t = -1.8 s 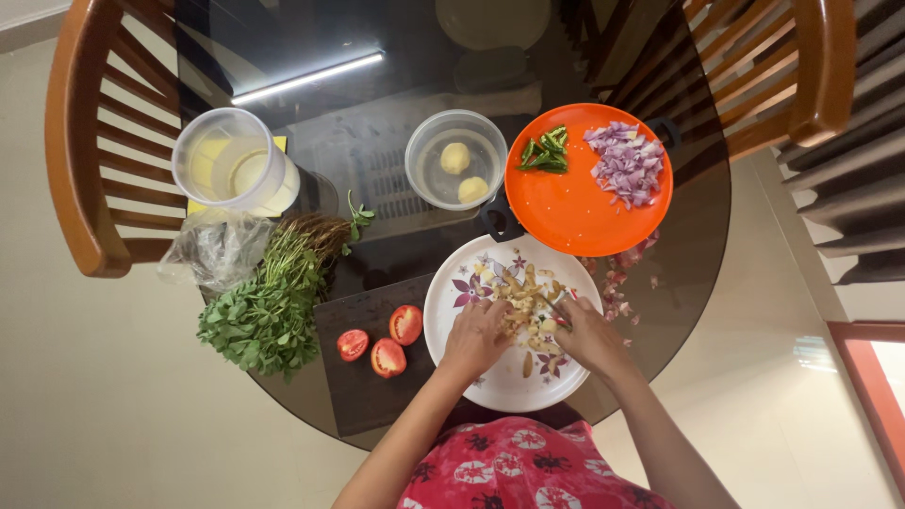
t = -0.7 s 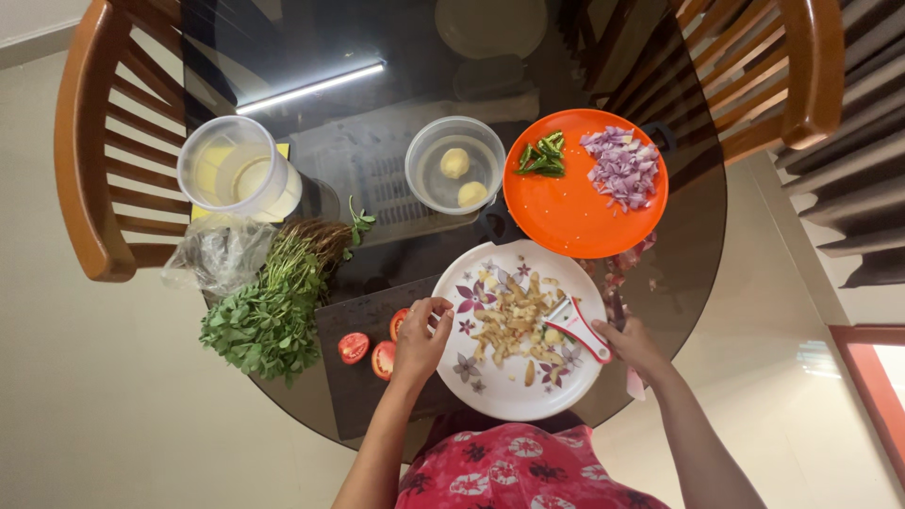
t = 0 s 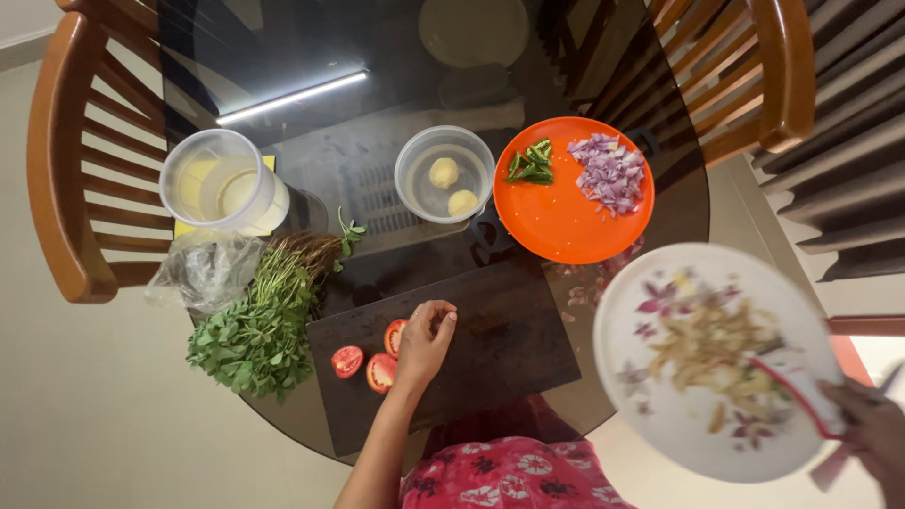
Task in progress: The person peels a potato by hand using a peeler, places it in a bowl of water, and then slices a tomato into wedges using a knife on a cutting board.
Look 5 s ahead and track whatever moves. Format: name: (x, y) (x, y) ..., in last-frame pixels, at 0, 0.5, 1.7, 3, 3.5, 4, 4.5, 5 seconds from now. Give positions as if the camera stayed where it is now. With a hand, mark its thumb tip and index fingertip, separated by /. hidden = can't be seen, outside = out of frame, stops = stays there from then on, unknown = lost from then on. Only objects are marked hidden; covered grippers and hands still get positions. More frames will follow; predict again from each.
white floral plate with peels: (717, 362) (742, 252) (636, 60) (591, 92) stops
red and white peeler: (799, 387) (828, 299) (681, 87) (628, 115) stops
pink-handled knife: (858, 431) (849, 370) (720, 113) (544, 196) (486, 194) (441, 192) (438, 185) (446, 185)
left hand: (453, 314)/(450, 311) (493, 305)/(499, 308) (479, 305)/(478, 308) (416, 209)/(420, 201) (443, 205)/(442, 209) (440, 205)/(440, 208) (421, 198)/(423, 201) (405, 229)/(396, 210)
right hand: (804, 380)/(792, 372) (847, 302)/(837, 295) (690, 88)/(693, 89) (479, 184)/(473, 183) (447, 198)/(447, 186) (450, 200)/(456, 182) (456, 190)/(459, 192) (467, 199)/(457, 181)

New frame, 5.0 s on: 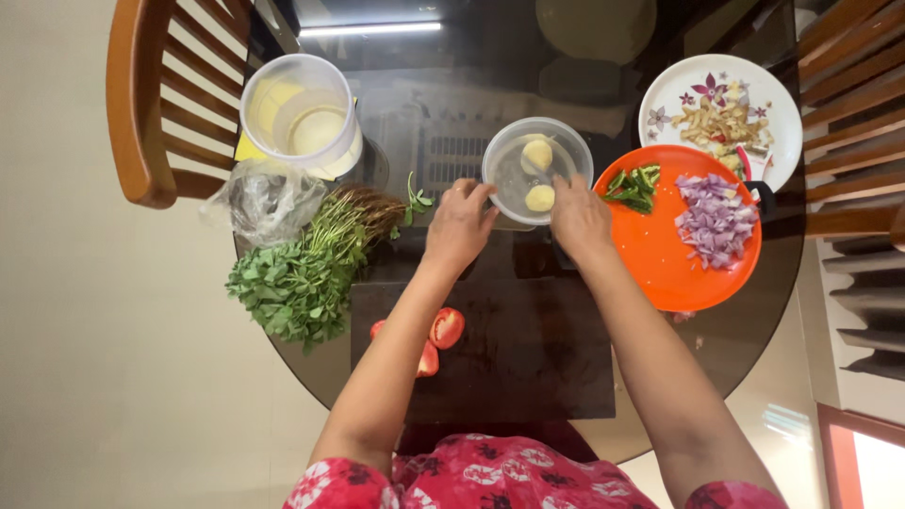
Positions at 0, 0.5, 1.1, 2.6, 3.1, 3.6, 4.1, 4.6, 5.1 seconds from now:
pink-handled knife: (544, 177) (556, 184) (569, 310) (535, 352) (533, 326) (535, 334) (523, 327) (523, 324) (551, 336)
red tomato half: (447, 328) (447, 316) (507, 315) stops
left hand: (495, 212)/(493, 189) (451, 338)/(455, 285) (517, 341)/(502, 292) (518, 335)/(502, 290) stops
right hand: (561, 197)/(556, 176) (559, 207)/(559, 181) (577, 344)/(584, 322) (546, 399)/(547, 363) (538, 365)/(540, 329) (542, 381)/(544, 342) (533, 375)/(531, 333) (533, 375)/(531, 331) (553, 377)/(560, 341)

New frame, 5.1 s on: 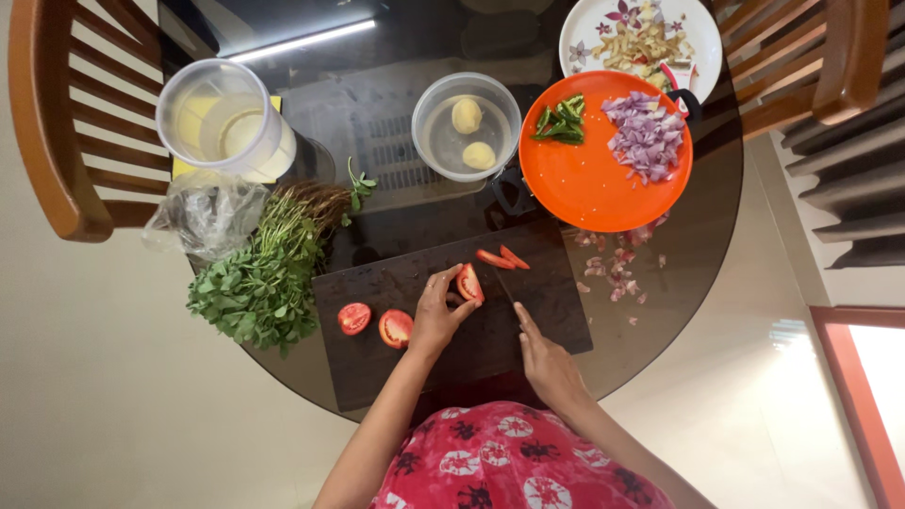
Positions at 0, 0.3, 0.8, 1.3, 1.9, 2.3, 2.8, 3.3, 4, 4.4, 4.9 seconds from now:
pink-handled knife: (512, 298) (486, 299) (463, 275) (473, 284) (481, 289) (475, 285) (492, 304) (505, 305) (473, 289) (484, 304) (508, 306)
left hand: (478, 305)/(456, 264) (479, 304)/(459, 269) (469, 297)/(450, 266) (467, 287)/(461, 273) (468, 288)/(463, 283) stops
right hand: (522, 337)/(521, 301) (500, 338)/(496, 300) (484, 321)/(474, 278) (495, 327)/(486, 289) (505, 338)/(493, 295) (492, 328)/(486, 289) (505, 344)/(500, 306) (515, 345)/(515, 308) (495, 335)/(484, 293) (501, 346)/(494, 307) (519, 345)/(517, 309)

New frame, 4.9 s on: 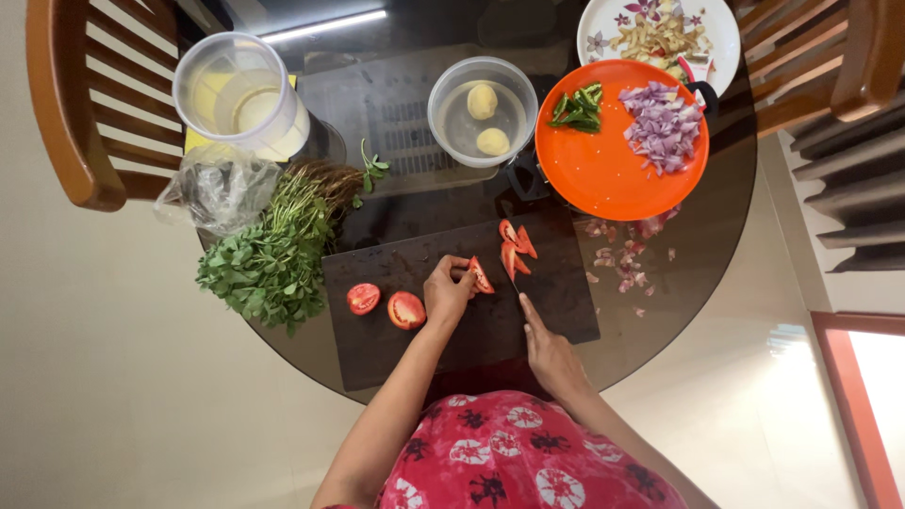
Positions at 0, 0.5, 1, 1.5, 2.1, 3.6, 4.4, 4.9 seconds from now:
pink-handled knife: (518, 290) (488, 283) (486, 286) (526, 308) (556, 290) (502, 275) (486, 260) (489, 274)
tomato wedge: hidden hidden hidden (510, 280) (498, 287) (478, 280) (476, 282) (473, 293)
left hand: (472, 272)/(469, 267) (473, 272)/(470, 267) (472, 272)/(468, 269) (476, 275)/(471, 272) (479, 275)/(471, 253) (473, 294)/(465, 268) (471, 298)/(461, 265) (463, 299)/(464, 271)
right hand: (527, 329)/(527, 294) (508, 330)/(499, 286) (514, 333)/(495, 290) (546, 351)/(537, 311) (562, 327)/(568, 294) (503, 296)/(510, 270) (486, 286)/(494, 264) (490, 299)/(492, 284)

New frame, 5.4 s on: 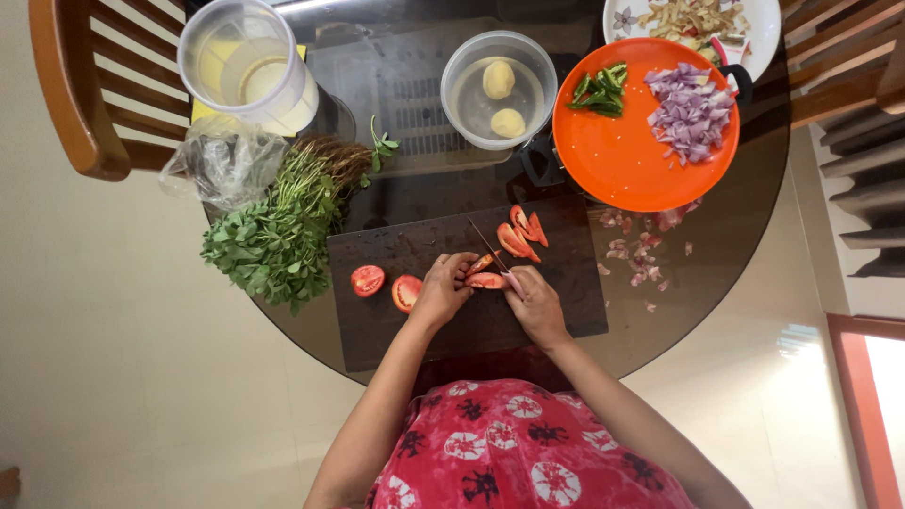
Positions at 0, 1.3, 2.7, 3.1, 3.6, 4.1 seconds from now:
pink-handled knife: (501, 266) (540, 251) (546, 249) (523, 265) (518, 274) (511, 258)
tomato wedge: (485, 281) (507, 270) (490, 284) (481, 283) (489, 276) (488, 284)
left hand: (469, 292)/(475, 258) (483, 276)/(491, 262) (475, 290)/(474, 281) (480, 300)/(461, 279) (483, 282)/(465, 274) (472, 269)/(467, 263)
right hand: (507, 288)/(507, 275) (527, 277)/(530, 273) (541, 273)/(543, 267) (525, 284)/(528, 273) (522, 294)/(527, 275) (512, 275)/(520, 258)

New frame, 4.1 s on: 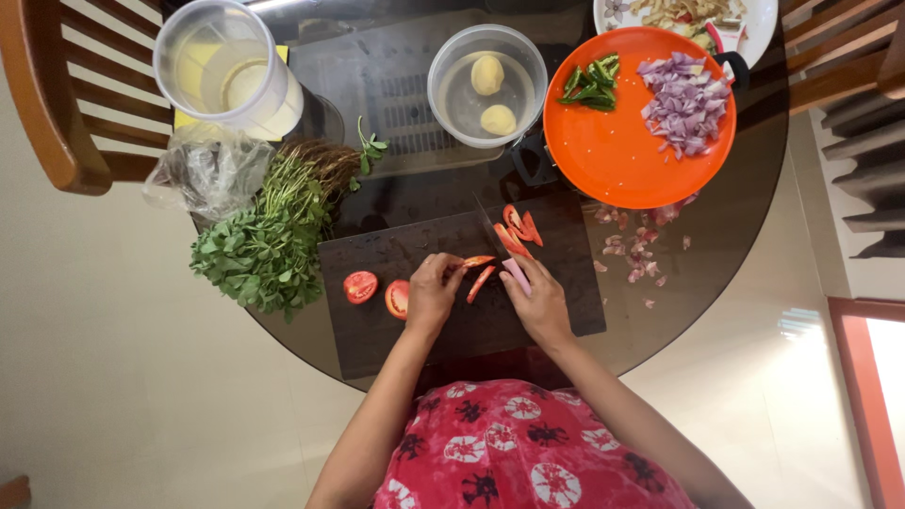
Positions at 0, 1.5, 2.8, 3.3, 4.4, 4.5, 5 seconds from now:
pink-handled knife: (503, 256) (520, 251) (483, 249) (506, 270) (510, 286) (505, 277) (484, 251)
red tomato half: (477, 262) (494, 264) (476, 270) (477, 255) (475, 248) (477, 249) (476, 241)
tomato wedge: (481, 283) hidden (478, 281) (481, 262) (477, 255) (479, 256) hidden
left hand: (464, 268)/(459, 262) (493, 268)/(491, 258) (474, 291)/(467, 269) (475, 272)/(467, 258) (474, 257)/(471, 244) stops
right hand: (504, 274)/(512, 256) (520, 273)/(525, 255) (487, 265)/(492, 248) (520, 306)/(518, 275) (531, 330)/(520, 295) (523, 319)/(514, 284) (505, 297)/(494, 259)

